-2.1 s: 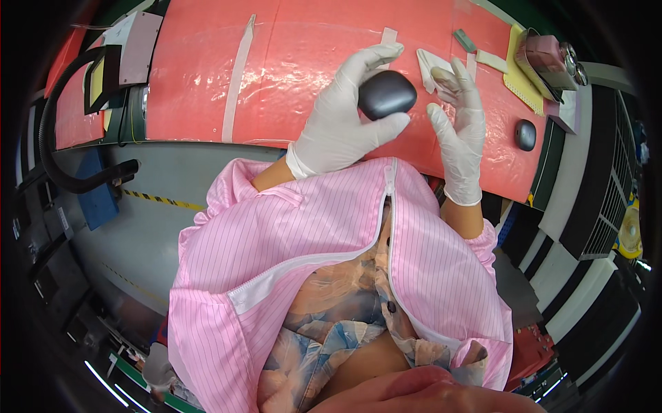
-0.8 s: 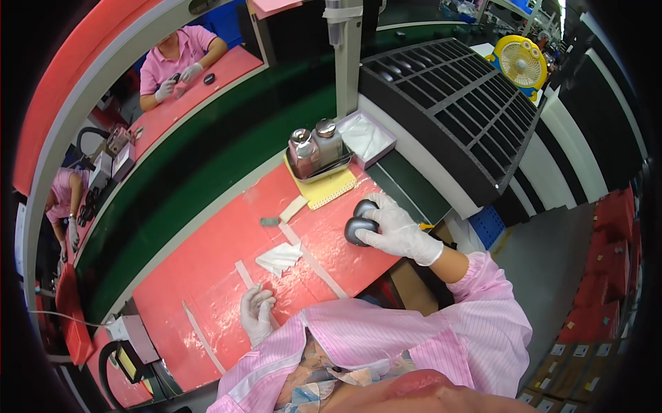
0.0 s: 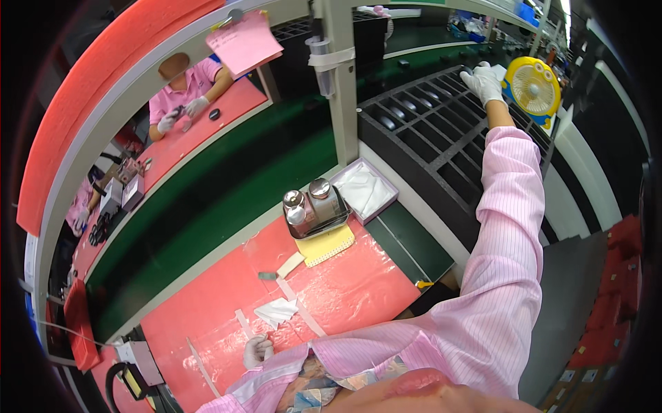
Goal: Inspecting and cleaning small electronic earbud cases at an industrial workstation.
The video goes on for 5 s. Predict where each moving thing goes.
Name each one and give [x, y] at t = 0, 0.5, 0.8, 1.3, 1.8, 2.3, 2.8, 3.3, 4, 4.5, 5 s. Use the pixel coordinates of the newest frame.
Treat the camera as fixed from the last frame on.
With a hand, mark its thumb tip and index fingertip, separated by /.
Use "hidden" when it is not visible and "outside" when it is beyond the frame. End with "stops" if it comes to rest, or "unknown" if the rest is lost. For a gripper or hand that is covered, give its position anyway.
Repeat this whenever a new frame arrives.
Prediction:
dark grey earbud case: hidden hidden hidden hidden hidden hidden hidden hidden [234, 235] [247, 288] [250, 287]
left hand: [264, 343]/[261, 334] [273, 350]/[267, 340] [272, 346]/[268, 336] [274, 344]/[270, 334] [279, 335]/[274, 327] [275, 340]/[273, 328] [258, 297]/[257, 287] [259, 305]/[258, 296] [253, 296]/[236, 278] [256, 295]/[248, 280] [256, 294]/[251, 281]
right hand: [466, 74]/[480, 77] [458, 82]/[465, 81] [449, 69]/[457, 64] [381, 77]/[378, 67] [382, 78]/[386, 75] [413, 69]/[413, 73] [290, 133]/[287, 116] [295, 127]/[280, 116] [226, 226]/[235, 221] [247, 280]/[247, 276] [252, 287]/[248, 277]

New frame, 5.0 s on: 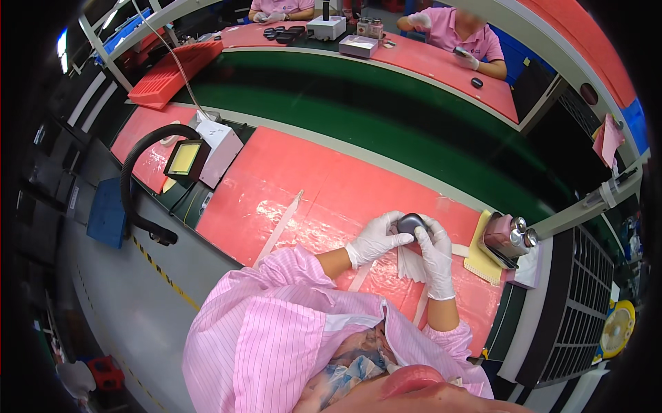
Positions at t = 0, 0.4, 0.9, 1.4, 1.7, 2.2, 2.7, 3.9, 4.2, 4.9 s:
dark grey earbud case: [411, 226] [408, 226] [414, 233] [413, 230] [411, 232] [412, 235] [413, 235] [410, 233] [414, 234] [374, 219]
left hand: [411, 236]/[411, 221] [409, 229]/[413, 210] [410, 244]/[412, 227] [408, 241]/[411, 222] [410, 248]/[410, 229] [411, 247]/[407, 231] [413, 248]/[409, 233] [409, 245]/[405, 228] [414, 249]/[411, 231] [368, 194]/[397, 209]
right hand: [417, 229]/[419, 218] [411, 235]/[419, 218] [429, 226]/[423, 222] [419, 231]/[422, 221] [428, 227]/[420, 221] [427, 230]/[423, 217] [433, 232]/[422, 220] [419, 231]/[421, 219] [436, 223]/[420, 221] [432, 245]/[434, 237]

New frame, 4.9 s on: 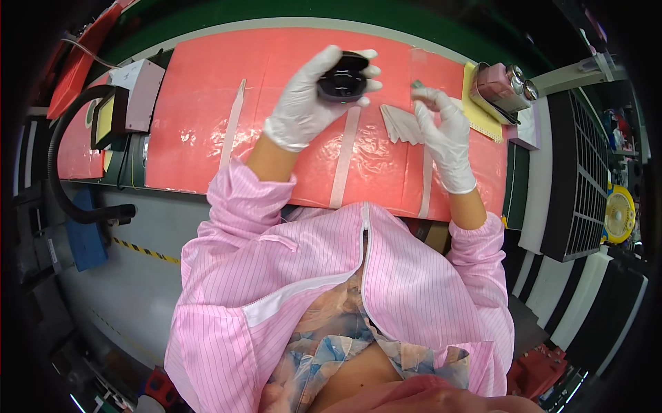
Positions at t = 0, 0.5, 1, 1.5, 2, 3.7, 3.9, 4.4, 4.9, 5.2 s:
dark grey earbud case: [342, 78] [170, 204] [176, 220] [280, 118] [324, 124] [335, 142] stops
white cleaning cloth: [401, 125] [387, 128] [514, 91] [529, 83] [361, 124] [423, 149] stops
flat beige cleaning stick: [455, 104] [455, 104] [455, 104] [455, 104] [455, 104] [440, 104] [422, 108] [353, 150] [351, 151] [344, 156]
left hand: [325, 48]/[368, 61] [155, 205]/[170, 196] [160, 205]/[178, 202] [238, 90]/[301, 89] [294, 90]/[347, 98] [315, 109]/[362, 128] [321, 109]/[365, 129] [323, 111]/[364, 132] [321, 108]/[360, 131] [322, 110]/[356, 135]
right hand: [421, 101]/[420, 92] [399, 133]/[386, 123] [508, 103]/[509, 96] [531, 88]/[524, 75] [374, 133]/[356, 120] [446, 107]/[446, 96] [421, 119]/[421, 109] [365, 156]/[355, 146] [363, 154]/[354, 148] [360, 157]/[348, 151]

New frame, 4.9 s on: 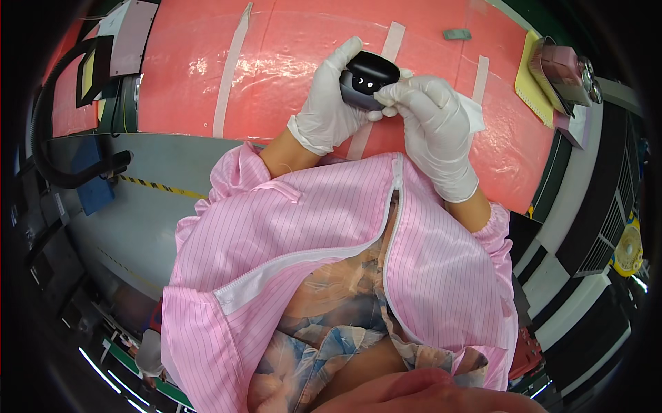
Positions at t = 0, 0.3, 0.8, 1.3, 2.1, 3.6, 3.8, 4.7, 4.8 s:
dark grey earbud case: [368, 82] [367, 85] [325, 100] [157, 146] [253, 116] [284, 120] [285, 117] [279, 96] [280, 99]
white cleaning cloth: [474, 114] [474, 114] [474, 114] [414, 106] [237, 130] [304, 119] [323, 91] [264, 143] [262, 121]
flat beige cleaning stick: [384, 98] [374, 103] [506, 70] [516, 75] stops
left hand: [349, 37]/[397, 73] [350, 40]/[391, 77] [298, 54]/[370, 86] [146, 157]/[153, 136] [214, 88]/[262, 78] [238, 129]/[318, 68] [233, 126]/[314, 63] [258, 120]/[297, 53] [236, 108]/[300, 50]
right hand: [396, 101]/[387, 93] [392, 104]/[379, 96] [513, 79]/[523, 67] [439, 110]/[424, 90] [304, 102]/[262, 100] [364, 109]/[328, 102] [367, 104]/[347, 87] [301, 138]/[287, 110] [330, 104]/[314, 75]

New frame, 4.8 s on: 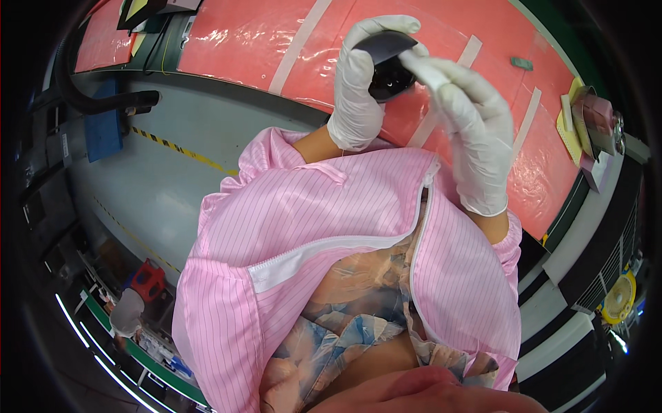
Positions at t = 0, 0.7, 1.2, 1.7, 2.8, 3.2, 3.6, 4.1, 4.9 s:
dark grey earbud case: [385, 65] [385, 61] [396, 70] [396, 79] [387, 54] [395, 68] [415, 92] [405, 80] [424, 104]
white cleaning cloth: [424, 69] [412, 92] [479, 81] [452, 80] [401, 111] [443, 87] [426, 61] [418, 69] [476, 79]
left hand: [350, 53]/[407, 29] [398, 80]/[401, 20] [326, 23]/[433, 38] [342, 54]/[430, 45] [359, 33]/[399, 16] [354, 29]/[420, 47] [394, 31]/[446, 76] [381, 39]/[429, 73] [353, 68]/[466, 84]
right hand: [437, 86]/[428, 55] [402, 102]/[401, 87] [483, 103]/[489, 73] [466, 110]/[454, 83] [416, 124]/[410, 107] [457, 100]/[446, 83] [443, 78]/[414, 61] [439, 74]/[412, 58] [477, 89]/[477, 76]

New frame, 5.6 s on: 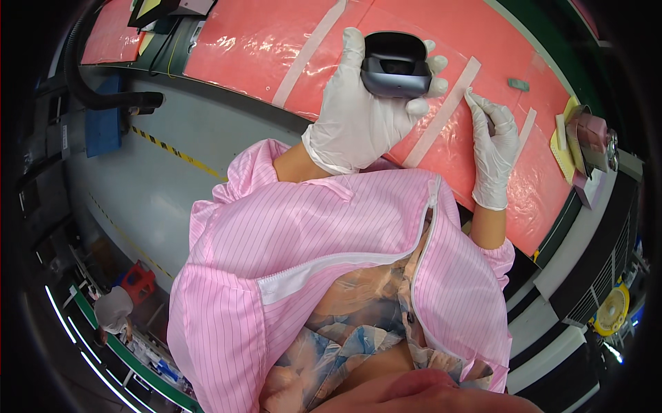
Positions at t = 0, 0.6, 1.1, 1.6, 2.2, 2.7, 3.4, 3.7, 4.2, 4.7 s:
dark grey earbud case: [395, 66] [417, 86] [414, 91] [426, 101] [434, 115] [436, 107] [442, 121] [443, 140] [484, 126] [504, 131]
white cleaning cloth: [472, 97] [427, 109] [445, 96] [490, 111] [507, 122] [469, 114] [469, 109] [465, 113] [516, 119] [491, 117]
left hand: [343, 28]/[426, 47] [412, 62]/[449, 71] [399, 64]/[444, 79] [412, 72]/[460, 85] [425, 82]/[462, 99] [440, 135]/[449, 66] [446, 157]/[458, 69] [451, 173]/[456, 57] [484, 147]/[495, 93] [465, 124]/[489, 99]
right hand: [472, 107]/[472, 96] [437, 117]/[424, 98] [450, 115]/[439, 94] [483, 124]/[502, 95] [450, 139]/[469, 80] [481, 129]/[487, 116] [474, 128]/[470, 110] [473, 133]/[468, 109] [464, 140]/[489, 106] [511, 151]/[503, 110]

